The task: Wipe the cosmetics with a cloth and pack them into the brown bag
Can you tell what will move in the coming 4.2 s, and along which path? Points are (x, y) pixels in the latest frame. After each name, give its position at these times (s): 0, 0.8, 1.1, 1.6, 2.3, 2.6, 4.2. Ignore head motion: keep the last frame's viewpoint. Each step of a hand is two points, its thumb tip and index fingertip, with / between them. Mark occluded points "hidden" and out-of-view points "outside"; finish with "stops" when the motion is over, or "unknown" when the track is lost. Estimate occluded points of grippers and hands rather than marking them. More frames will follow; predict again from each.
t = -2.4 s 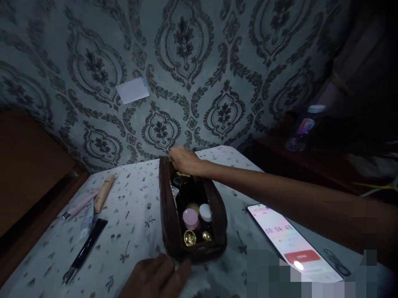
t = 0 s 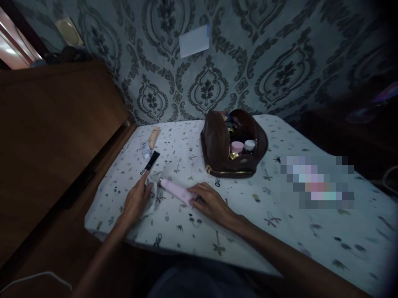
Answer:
pink cosmetic tube: (177, 191) (182, 195) (177, 188) (179, 192) (177, 188) (167, 178) (173, 197)
white wiping cloth: (150, 197) (163, 192) (160, 205) (161, 187) (143, 191) (143, 187) (155, 198)
left hand: (150, 184)/(149, 171) (162, 178)/(170, 174) (183, 202)/(196, 196) (158, 179)/(165, 175) (141, 186)/(147, 180) (138, 181)/(144, 172) (151, 187)/(159, 181)
right hand: (190, 200)/(185, 192) (189, 203)/(185, 196) (192, 203)/(191, 197) (172, 166)/(168, 169) (166, 169)/(167, 166) (179, 178)/(181, 172) (186, 201)/(186, 194)

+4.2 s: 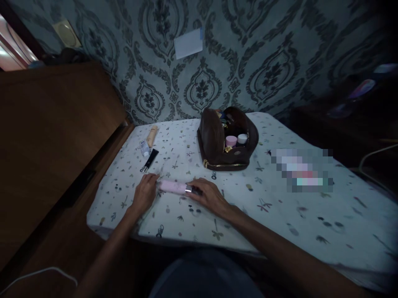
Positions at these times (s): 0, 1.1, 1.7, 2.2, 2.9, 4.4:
pink cosmetic tube: (174, 188) (171, 188) (204, 184) (240, 181) (272, 80) (221, 109)
white wiping cloth: (156, 193) (148, 208) (174, 186) (200, 163) (237, 130) (235, 132)
left hand: (152, 182)/(160, 176) (145, 179)/(148, 176) (174, 185)/(176, 182) unknown
right hand: (186, 193)/(186, 187) (187, 190)/(186, 188) (217, 178)/(221, 187) (256, 193)/(234, 191) (271, 80)/(269, 82) (221, 115)/(219, 111)

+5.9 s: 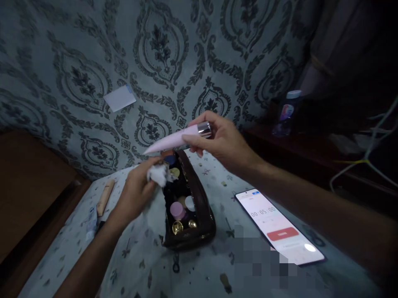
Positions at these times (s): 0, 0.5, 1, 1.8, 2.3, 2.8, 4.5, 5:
pink cosmetic tube: (178, 139) (167, 161) (163, 168) (160, 163) (161, 164) (158, 171) hidden hidden
white wiping cloth: (159, 175) (161, 199) (160, 200) (161, 200) (160, 201) (123, 236) (74, 250) outside
white tube with purple print: (92, 223) (92, 223) (92, 223) (92, 223) (92, 223) (92, 223) (82, 233) outside
left hand: (163, 172)/(169, 164) (157, 195)/(170, 183) (159, 196)/(168, 184) (155, 196)/(168, 185) (154, 197)/(167, 185) (120, 211)/(128, 203) (76, 224)/(71, 224) outside/(84, 277)
right hand: (180, 140)/(188, 133) (164, 161)/(164, 157) (162, 170)/(158, 167) (159, 163)/(161, 163) (161, 163)/(162, 166) (171, 164)/(166, 166) outside outside

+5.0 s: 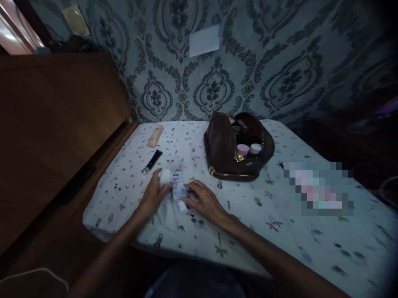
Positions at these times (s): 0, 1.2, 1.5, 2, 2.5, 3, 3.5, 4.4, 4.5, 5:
white wiping cloth: (165, 190) (176, 196) (170, 183) (161, 202) (177, 198) (162, 197) (174, 193) (180, 194) (185, 198) (181, 209)
white tube with purple print: (179, 190) (175, 190) (178, 194) (176, 193) (173, 189) (176, 193) (177, 196) (170, 191) (167, 191) (172, 191)
left hand: (171, 184)/(163, 170) (173, 197)/(180, 187) (164, 189)/(170, 179) (157, 181)/(162, 178) (166, 202)/(177, 193) (153, 194)/(162, 185) (166, 194)/(174, 186) (178, 198)/(188, 192) (179, 202)/(189, 196) (167, 208)/(183, 204)
right hand: (183, 198)/(183, 189) (187, 204)/(185, 198) (188, 204)/(187, 199) (188, 205)/(187, 199) (188, 203)/(186, 198) (188, 204)/(186, 198) (188, 204)/(189, 202) (187, 204)/(190, 203) (190, 205)/(191, 202) (189, 199)/(188, 197)

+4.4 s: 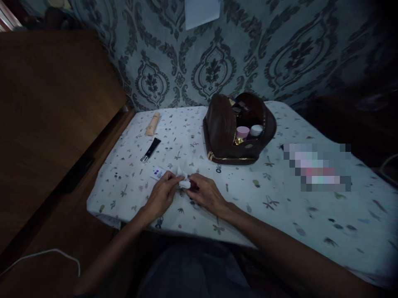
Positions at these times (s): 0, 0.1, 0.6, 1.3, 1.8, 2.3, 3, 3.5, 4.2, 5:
white wiping cloth: (178, 179) (183, 182) (180, 193) (180, 186) (181, 178) (159, 179) (181, 181) (152, 188) (164, 178) (194, 175)
white tube with purple print: (168, 177) (165, 177) (171, 176) (173, 174) (167, 173) (173, 177) (168, 175) (171, 178) (174, 180) (172, 157)
left hand: (177, 183)/(186, 177) (177, 187)/(188, 180) (166, 192)/(182, 189) (171, 186)/(178, 178) (174, 178)/(183, 173) (156, 170)/(163, 167) (173, 184)/(183, 179) (150, 178)/(157, 174) (159, 178)/(166, 172) (187, 184)/(194, 174)
right hand: (186, 188)/(189, 187) (189, 190)/(189, 186) (187, 184)/(187, 182) (185, 185)/(183, 180) (188, 186)/(182, 183) (187, 185)/(183, 183) (188, 186)/(182, 180) (188, 186)/(182, 180) (187, 182)/(186, 183) (190, 178)/(195, 174)

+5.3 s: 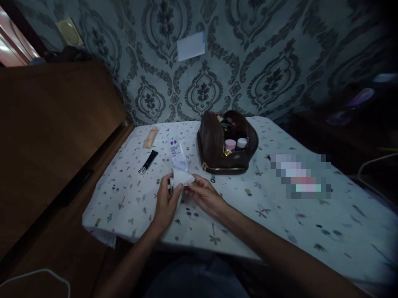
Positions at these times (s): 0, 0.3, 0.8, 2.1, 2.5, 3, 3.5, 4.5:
white wiping cloth: (182, 178) (184, 180) (178, 204) (170, 175) (191, 170) (199, 159) (193, 169) (194, 168)
white tube with purple print: (178, 156) (199, 167) (202, 171) (186, 187) (220, 169) (272, 107) (237, 106) (232, 127)
left hand: (179, 185)/(177, 176) (184, 184)/(187, 177) (177, 178)/(178, 177) (174, 169)/(175, 166) (196, 151)/(189, 159) (201, 138)/(195, 145) (194, 151)/(192, 160) (196, 157)/(195, 164)
right hand: (187, 183)/(188, 182) (183, 189)/(184, 190) (184, 184)/(182, 177) (187, 193)/(194, 199) (233, 190)/(227, 185) (266, 126)/(263, 133) (237, 124)/(236, 125) (231, 120)/(224, 118)

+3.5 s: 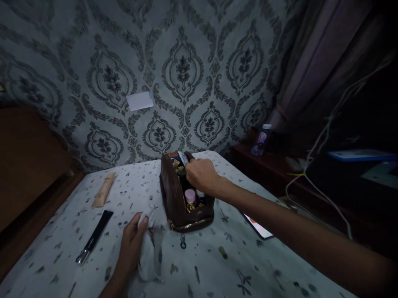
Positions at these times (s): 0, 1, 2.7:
white wiping cloth: (150, 244) (153, 238) (132, 269)
white tube with purple print: (184, 159) (185, 176) (187, 172)
black tube with silver cap: (95, 236) (95, 236) (141, 244)
left hand: (149, 216)/(150, 226) (154, 221)/(156, 228) (127, 282)/(135, 255)
right hand: (190, 173)/(189, 172) (184, 166)/(178, 163) (140, 286)/(132, 269)

